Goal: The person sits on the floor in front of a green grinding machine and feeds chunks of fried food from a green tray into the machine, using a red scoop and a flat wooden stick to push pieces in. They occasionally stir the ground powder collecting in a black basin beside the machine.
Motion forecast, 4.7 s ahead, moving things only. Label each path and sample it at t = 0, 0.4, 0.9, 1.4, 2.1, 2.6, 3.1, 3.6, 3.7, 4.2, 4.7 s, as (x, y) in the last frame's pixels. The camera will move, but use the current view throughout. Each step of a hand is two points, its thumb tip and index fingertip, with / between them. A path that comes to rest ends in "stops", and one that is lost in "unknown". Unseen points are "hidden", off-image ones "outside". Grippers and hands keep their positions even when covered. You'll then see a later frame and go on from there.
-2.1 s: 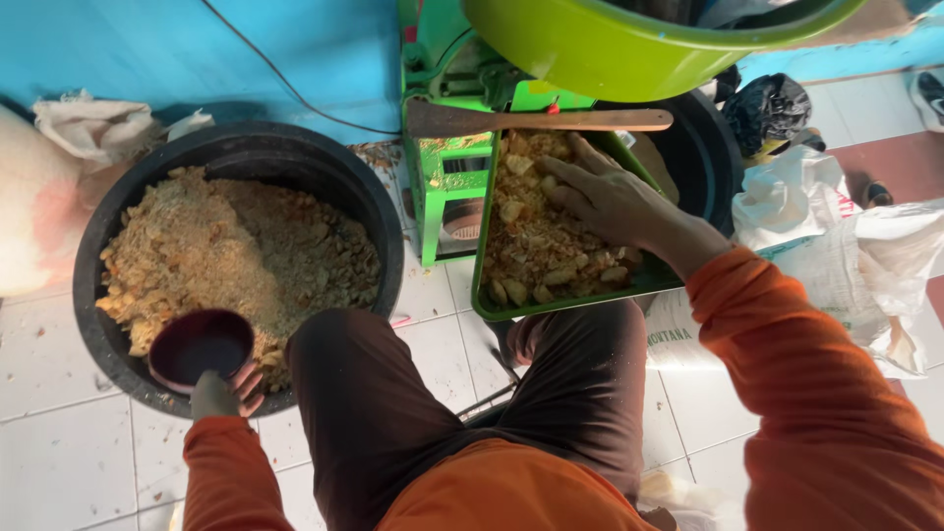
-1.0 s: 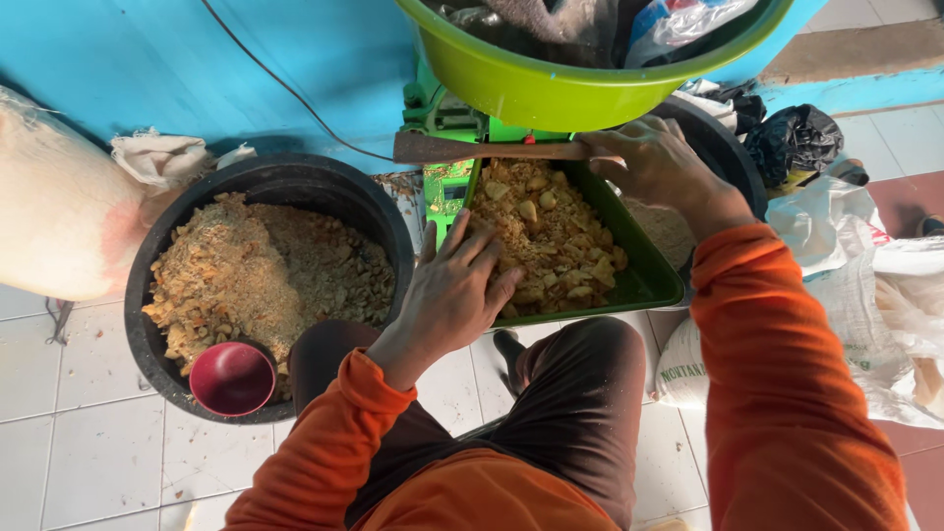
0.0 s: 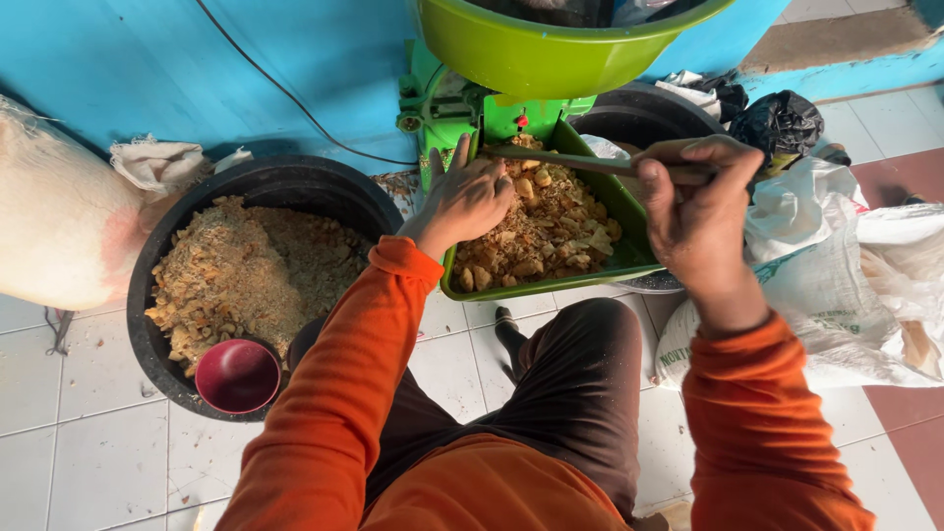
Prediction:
flat wooden stick: (597, 164) (593, 179) (584, 173) (595, 165) (578, 179) (564, 187) (609, 161) (598, 188) (587, 190) (621, 202) (587, 196)
left hand: (506, 187)/(496, 169) (501, 205)/(499, 195) (500, 209)/(489, 211) (501, 205)/(494, 205) (500, 206)/(498, 201) (496, 204)/(495, 202) (499, 205)/(500, 193) (497, 210)/(498, 199) (498, 210)/(499, 200) (490, 204)/(495, 189) (484, 224)/(482, 221)
right hand: (652, 162)/(700, 162) (628, 182)/(676, 180) (616, 178)/(660, 169) (623, 164)/(661, 161) (600, 180)/(633, 178) (586, 208)/(616, 209) (645, 160)/(684, 160) (627, 203)/(660, 207) (614, 217)/(645, 218) (663, 221)/(691, 222) (627, 227)/(653, 225)

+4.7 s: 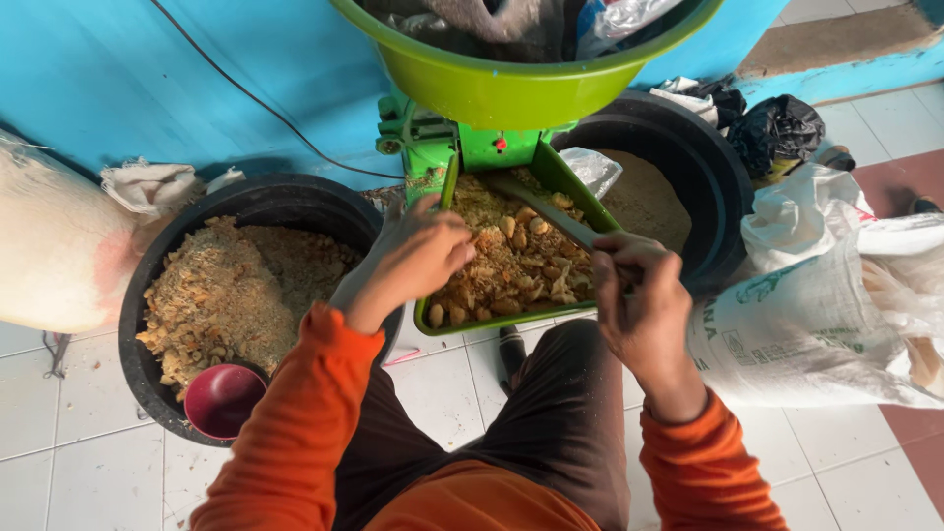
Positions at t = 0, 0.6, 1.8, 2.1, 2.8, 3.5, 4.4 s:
flat wooden stick: (568, 224) (609, 232) (645, 242) (636, 214) (568, 228) (536, 223) (532, 227)
left hand: (465, 253)/(464, 250) (472, 192)/(472, 199) (500, 207)/(484, 217) (523, 249)/(511, 247) (530, 290)/(512, 251) (529, 290)/(505, 264) (523, 285)/(500, 272)
right hand: (606, 260)/(632, 259) (672, 256)/(701, 264) (724, 263)/(764, 270) (703, 203)/(747, 206) (607, 266)/(633, 269) (553, 261)/(571, 259) (555, 267)/(571, 263)

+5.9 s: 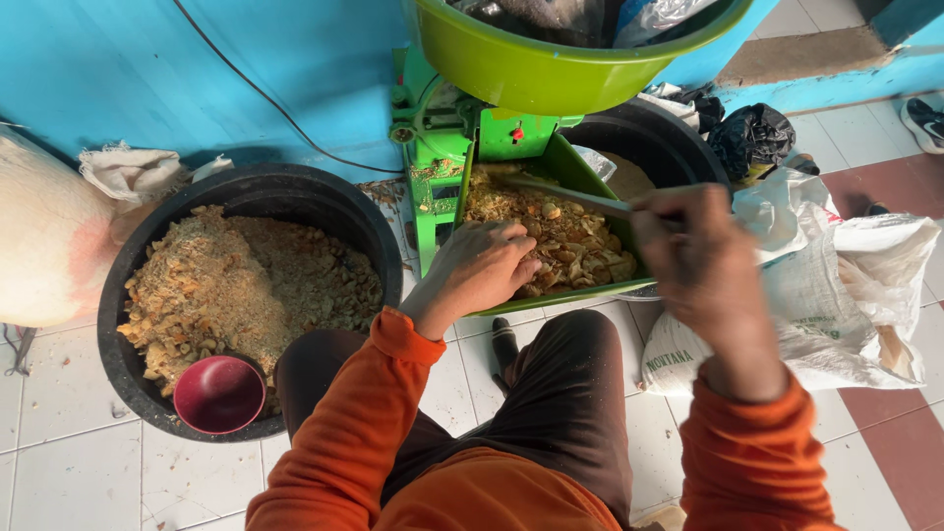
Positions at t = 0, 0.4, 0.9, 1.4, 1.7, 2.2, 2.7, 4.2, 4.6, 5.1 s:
flat wooden stick: (594, 204) (562, 211) (557, 201) (673, 199) (609, 198) (572, 205) (563, 199) (567, 203) (655, 203) (666, 217)
left hand: (537, 265)/(526, 252) (537, 264)/(528, 249) (530, 262)/(528, 249) (531, 263)/(529, 249) (530, 263)/(528, 251) (530, 264)/(530, 248) (530, 263)/(528, 249) (528, 264)/(529, 248) (534, 247)/(530, 231) (542, 237)/(534, 240)
right hand: (639, 213)/(663, 207) (592, 243)/(612, 238) (576, 234)/(589, 229) (745, 200)/(769, 188) (660, 220)/(675, 212) (589, 245)/(603, 238) (577, 234)/(586, 226) (579, 238)/(588, 226) (717, 212)/(737, 209) (713, 240)/(736, 230)

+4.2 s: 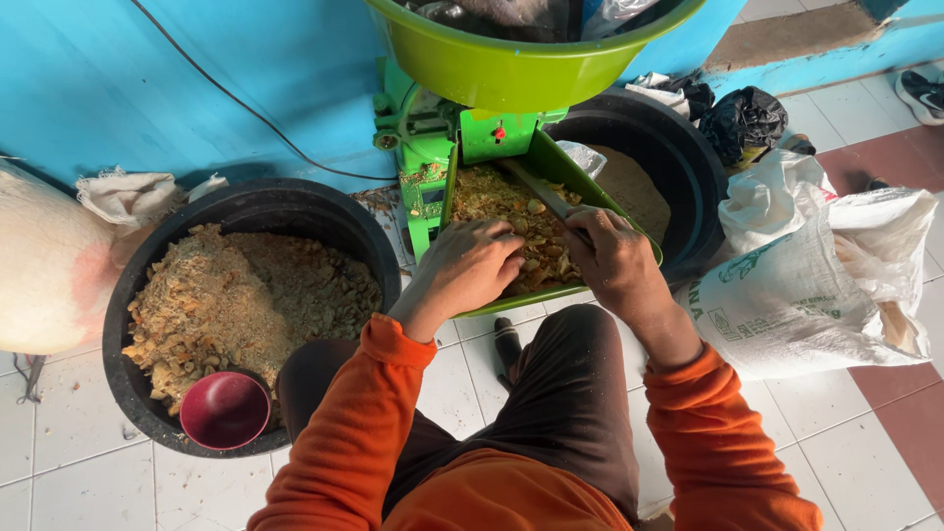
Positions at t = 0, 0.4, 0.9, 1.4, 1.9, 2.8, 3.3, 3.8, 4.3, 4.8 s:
flat wooden stick: (550, 199) (635, 195) (645, 208) (606, 210) (555, 200) (532, 208) (564, 212) (570, 204) (567, 205) (555, 198)
left hand: (517, 262)/(517, 246) (523, 245)/(519, 230) (530, 235)/(523, 239) (521, 265)/(512, 244) (521, 264)/(508, 244) (514, 262)/(496, 248) (515, 263)/(503, 240) stops
right hand: (565, 234)/(573, 221) (696, 199)/(715, 196) (694, 228)/(715, 217) (640, 239)/(657, 230) (568, 237)/(578, 229) (551, 251)/(556, 242) (597, 251)/(599, 242) (602, 237)/(605, 225) (594, 241)/(596, 233) (575, 232)/(575, 223)

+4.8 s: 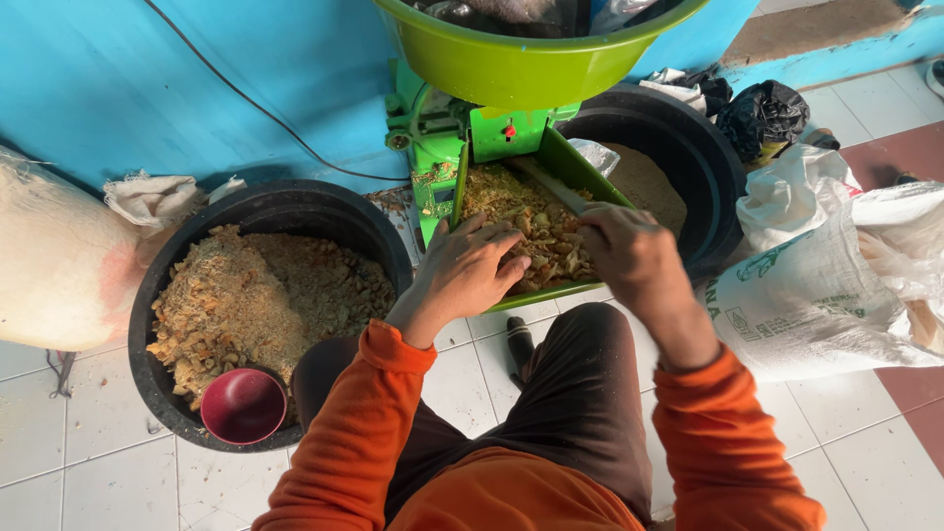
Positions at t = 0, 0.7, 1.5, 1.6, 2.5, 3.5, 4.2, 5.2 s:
flat wooden stick: (565, 195) (669, 199) (618, 203) (617, 206) (563, 204) (570, 205) (593, 202) (562, 204)
right hand: (585, 229)/(585, 219) (736, 207)/(739, 196) (656, 226)/(666, 222) (648, 233)/(658, 224) (582, 240)/(586, 232) (597, 241)/(596, 230) (634, 231)/(632, 220) (584, 242)/(583, 230)

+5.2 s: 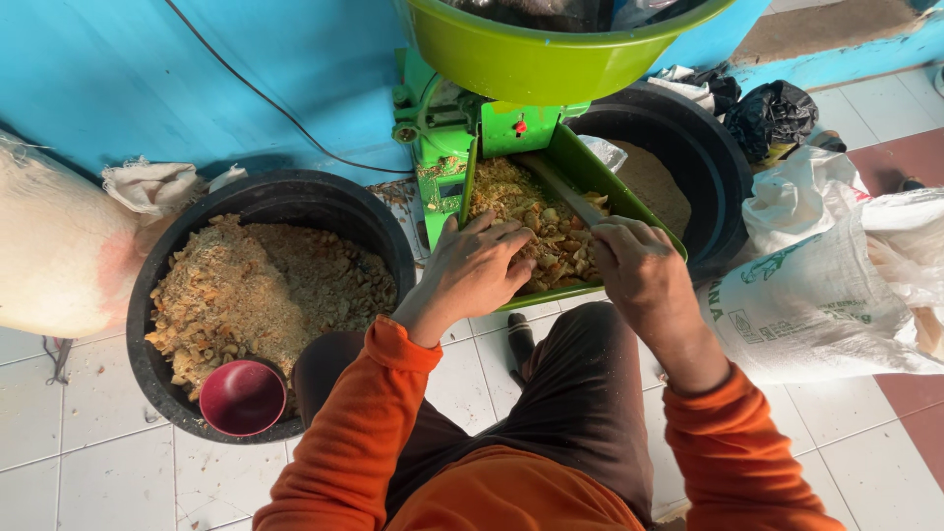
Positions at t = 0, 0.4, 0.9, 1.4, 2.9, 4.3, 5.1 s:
flat wooden stick: (575, 204) (576, 196) (568, 208) (629, 199) (597, 204) (600, 188) (772, 224)
right hand: (596, 242)/(596, 230) (598, 228)/(597, 217) (591, 241)/(589, 227) (682, 224)/(676, 213) (627, 243)/(625, 232) (622, 221)/(638, 213) (935, 267)/(930, 276)

